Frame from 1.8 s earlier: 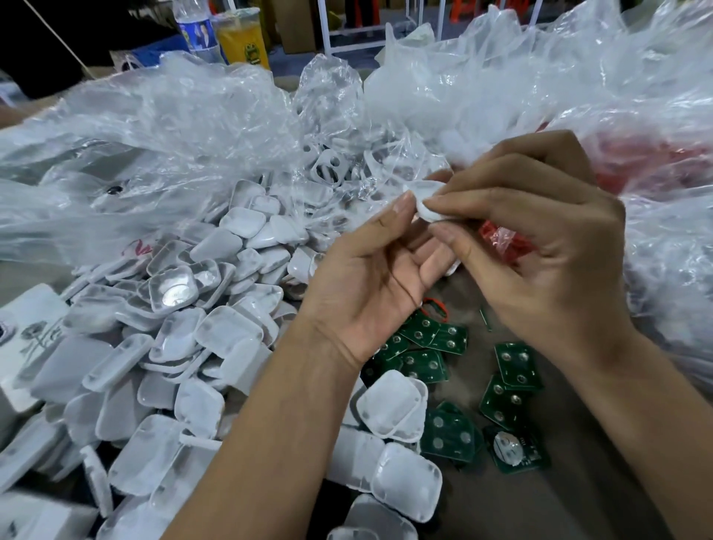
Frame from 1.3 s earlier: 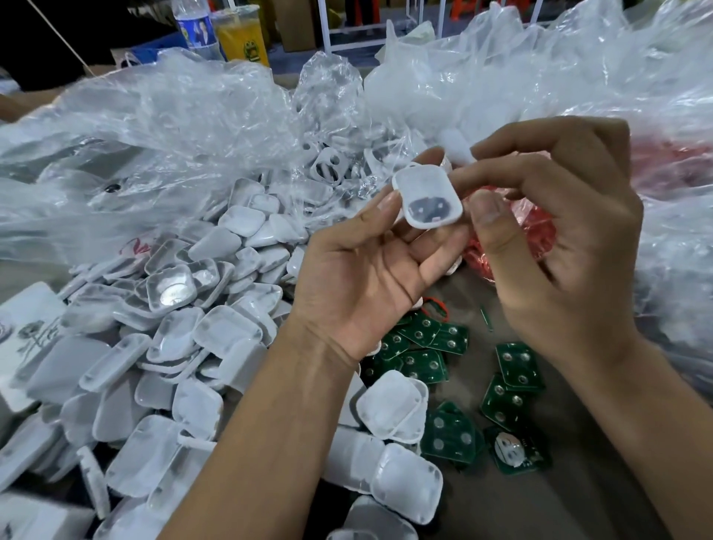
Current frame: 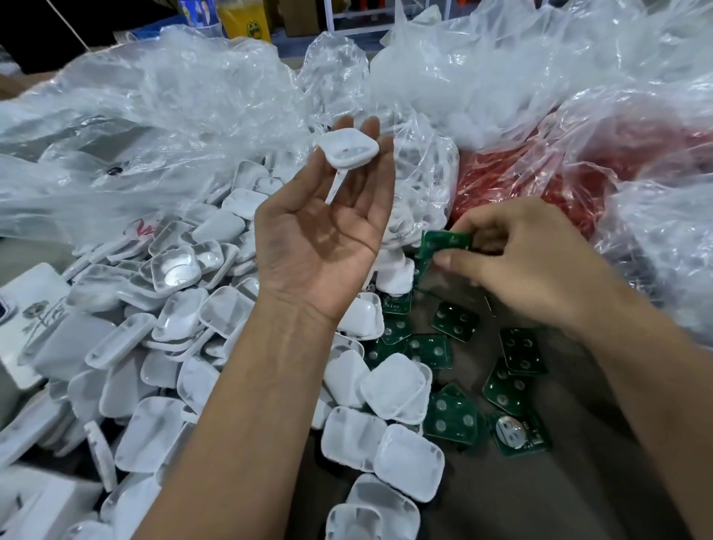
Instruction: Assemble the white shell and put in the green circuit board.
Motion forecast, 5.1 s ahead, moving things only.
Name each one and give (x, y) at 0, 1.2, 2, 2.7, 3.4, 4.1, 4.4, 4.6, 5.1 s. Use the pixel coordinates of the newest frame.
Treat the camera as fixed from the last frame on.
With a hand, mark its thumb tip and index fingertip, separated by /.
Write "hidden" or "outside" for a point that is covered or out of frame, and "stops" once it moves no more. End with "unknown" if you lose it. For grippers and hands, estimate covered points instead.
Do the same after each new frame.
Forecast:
white shell with loop and red-rimmed black window: (348, 148) (472, 238) (472, 299) stops
green circuit board: (443, 244) (554, 145) (485, 182) (436, 217) (434, 216) (440, 222) (435, 224) (436, 223) (436, 233)
left hand: (339, 160)/(361, 133) (464, 261)/(459, 220) (463, 253)/(457, 226) (434, 222)/(436, 220) (431, 218)/(435, 227) (434, 228)/(434, 234) (432, 228)/(434, 236) (433, 227)/(438, 235) (440, 238)/(437, 241)
right hand: (434, 256)/(445, 261) (549, 140)/(557, 150) (486, 193)/(485, 177) (452, 223)/(456, 236) (444, 229)/(462, 244) (454, 219)/(470, 240) (448, 220)/(460, 237) (448, 219)/(461, 238) (449, 219)/(455, 249)

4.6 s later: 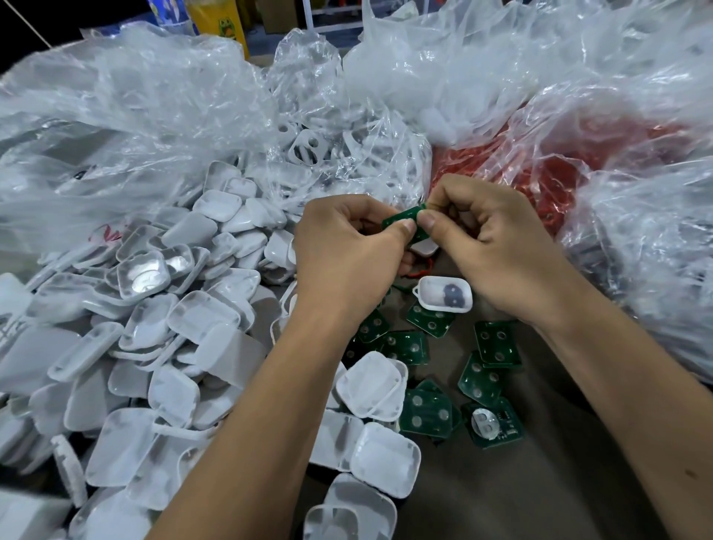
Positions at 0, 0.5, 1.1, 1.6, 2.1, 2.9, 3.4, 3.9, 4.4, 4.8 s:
white shell with loop and red-rimmed black window: (443, 294) (443, 294) (443, 294) (443, 294) (448, 294) (435, 252) (421, 223) (408, 208) (414, 213) (414, 215)
green circuit board: (405, 220) (408, 230) (416, 222) (422, 215) (459, 170) (486, 169) (461, 174) (437, 192) (433, 188) (423, 202)
left hand: (405, 224)/(409, 232) (413, 235)/(409, 238) (397, 253)/(409, 252) (402, 224)/(405, 213) (469, 290)/(439, 259) (446, 279)/(436, 242) (445, 244)/(419, 214) (445, 219)/(400, 195) (444, 230)/(406, 188) (448, 230)/(408, 190)
right hand: (420, 216)/(432, 234) (421, 216)/(427, 245) (407, 226)/(427, 256) (436, 226)/(418, 195) (459, 191)/(457, 171) (491, 173)/(488, 143) (460, 186)/(455, 155) (450, 173)/(457, 171) (450, 166)/(458, 165) (435, 181)/(444, 175)

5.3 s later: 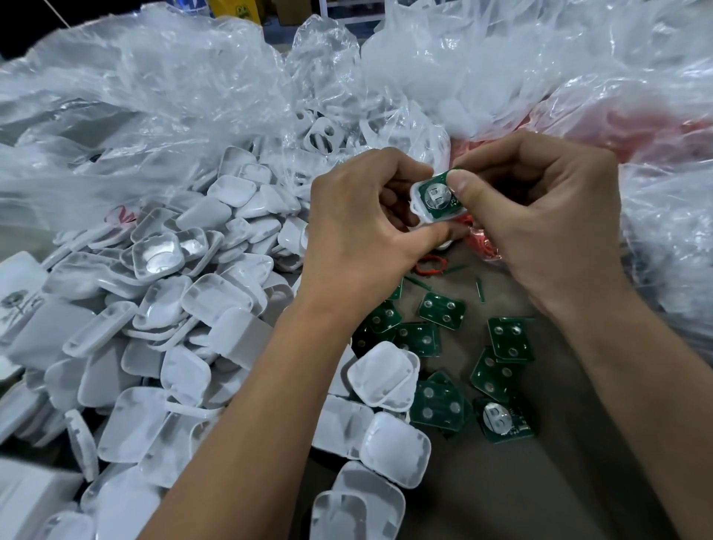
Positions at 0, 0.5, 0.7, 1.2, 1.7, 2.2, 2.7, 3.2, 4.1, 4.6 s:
white shell with loop and red-rimmed black window: (432, 204) (434, 198) (434, 205) (429, 189) (428, 216) (431, 208) (430, 213) (429, 214) (421, 197) (427, 192)
green circuit board: (440, 196) (439, 198) (440, 205) (431, 192) (429, 219) (431, 212) (431, 216) (429, 218) (423, 199) (432, 194)
left hand: (466, 223)/(430, 184) (464, 225)/(433, 185) (448, 233)/(428, 182) (429, 195)/(426, 188) (418, 215)/(431, 201) (425, 235)/(440, 193) (425, 223)/(438, 190) (416, 221)/(423, 195) (408, 202)/(406, 194) (419, 196)/(411, 186)
right hand: (455, 172)/(461, 168) (443, 184)/(463, 168) (447, 196)/(456, 202) (442, 189)/(460, 201) (438, 211)/(441, 218) (432, 202)/(442, 216) (433, 206)/(442, 219) (432, 207)/(441, 220) (408, 220)/(424, 174) (413, 212)/(434, 195)

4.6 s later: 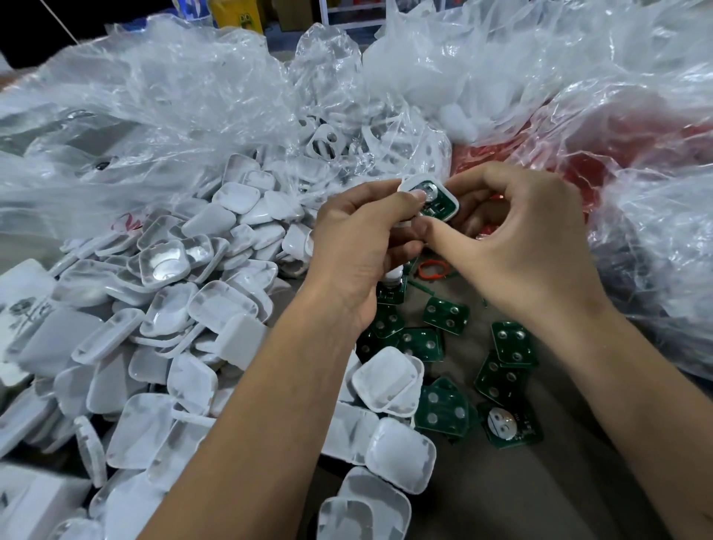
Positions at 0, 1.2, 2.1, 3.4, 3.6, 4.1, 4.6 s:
white shell with loop and red-rimmed black window: (430, 198) (335, 123) (331, 127) (425, 196) (424, 197) (420, 185) (421, 203)
green circuit board: (435, 200) (337, 122) (336, 127) (431, 196) (429, 196) (423, 184) (429, 204)
white back cover: hidden (406, 228) (416, 209) (464, 171) (462, 175) (475, 154) (451, 188)
left hand: (422, 203)/(413, 193) (319, 126)/(344, 104) (328, 135)/(343, 106) (439, 228)/(432, 176) (441, 230)/(433, 178) (425, 206)/(419, 170) (446, 237)/(421, 191)
right hand: (416, 218)/(436, 201) (405, 248)/(420, 245) (418, 221)/(403, 200) (450, 193)/(453, 142) (452, 199)/(452, 142) (477, 174)/(475, 133) (456, 210)/(448, 167)

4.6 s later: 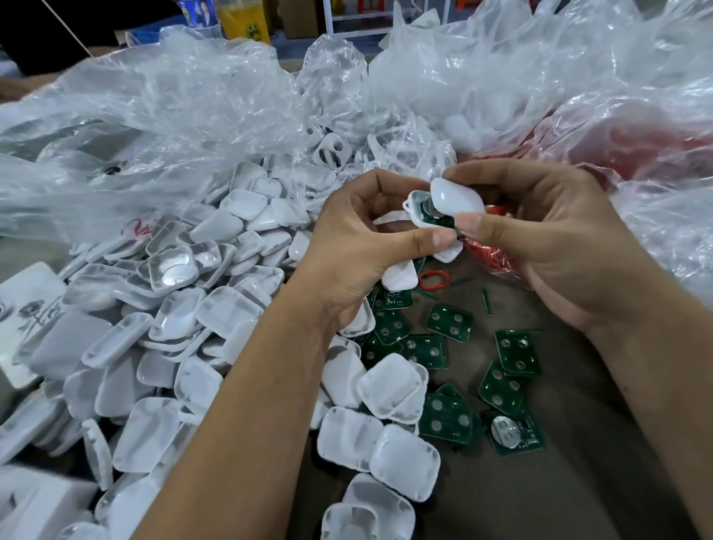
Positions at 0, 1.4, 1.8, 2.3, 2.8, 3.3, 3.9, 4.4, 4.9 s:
white shell with loop and red-rimmed black window: (427, 212) (440, 222) (441, 220) (445, 222) (451, 224) (440, 220) (441, 209) (437, 219) (435, 208)
white back cover: (457, 198) (450, 219) (452, 217) (449, 221) (454, 222) (440, 220) (442, 208) (438, 217) (435, 206)
left hand: (451, 246)/(426, 199) (455, 255)/(420, 213) (452, 256)/(418, 213) (456, 257)/(421, 214) (438, 223)/(425, 217) (427, 209)/(414, 213) (451, 231)/(429, 224) (442, 239)/(418, 235) (426, 219)/(407, 224)
right hand: (462, 219)/(454, 177) (464, 243)/(444, 200) (469, 240)/(447, 200) (468, 244)/(445, 202) (448, 249)/(444, 199) (460, 214)/(449, 215) (458, 202)/(463, 193) (450, 215)/(446, 197) (447, 215)/(449, 197)

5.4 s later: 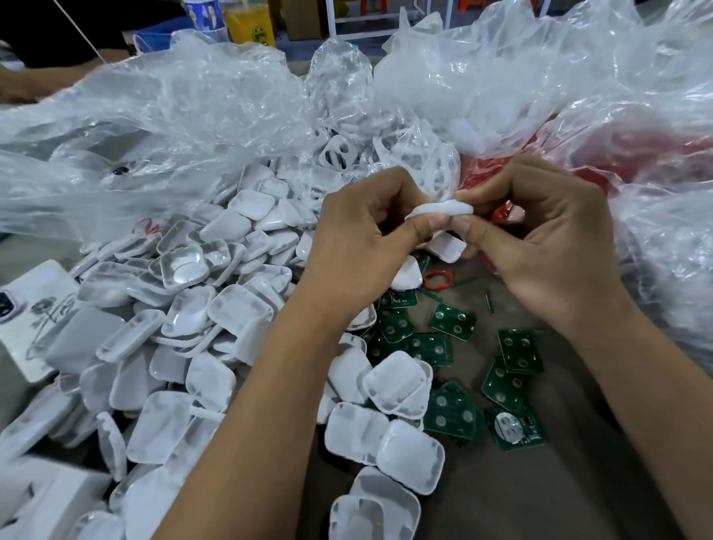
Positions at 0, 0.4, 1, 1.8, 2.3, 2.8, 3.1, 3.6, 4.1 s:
white shell with loop and red-rimmed black window: (440, 209) (424, 209) (439, 203) (446, 218) (457, 210) (108, 150) hidden hidden hidden
clear plastic bag for finished shells: (154, 138) (154, 138) (154, 138) (154, 138) (154, 138) (28, 194) (34, 190) (260, 128) (260, 128)
left hand: (436, 213)/(415, 225) (408, 209)/(412, 191) (408, 205)/(412, 205) (429, 202)/(432, 233) (430, 165)/(407, 225) (189, 221)/(185, 212) (192, 195)/(200, 186) (195, 100)/(205, 126) outside
right hand: (449, 216)/(463, 209) (462, 212)/(461, 191) (463, 203)/(451, 217) (461, 195)/(453, 236) (462, 174)/(452, 196) (56, 91)/(90, 122) (142, 134)/(147, 127) (266, 95)/(251, 99) outside

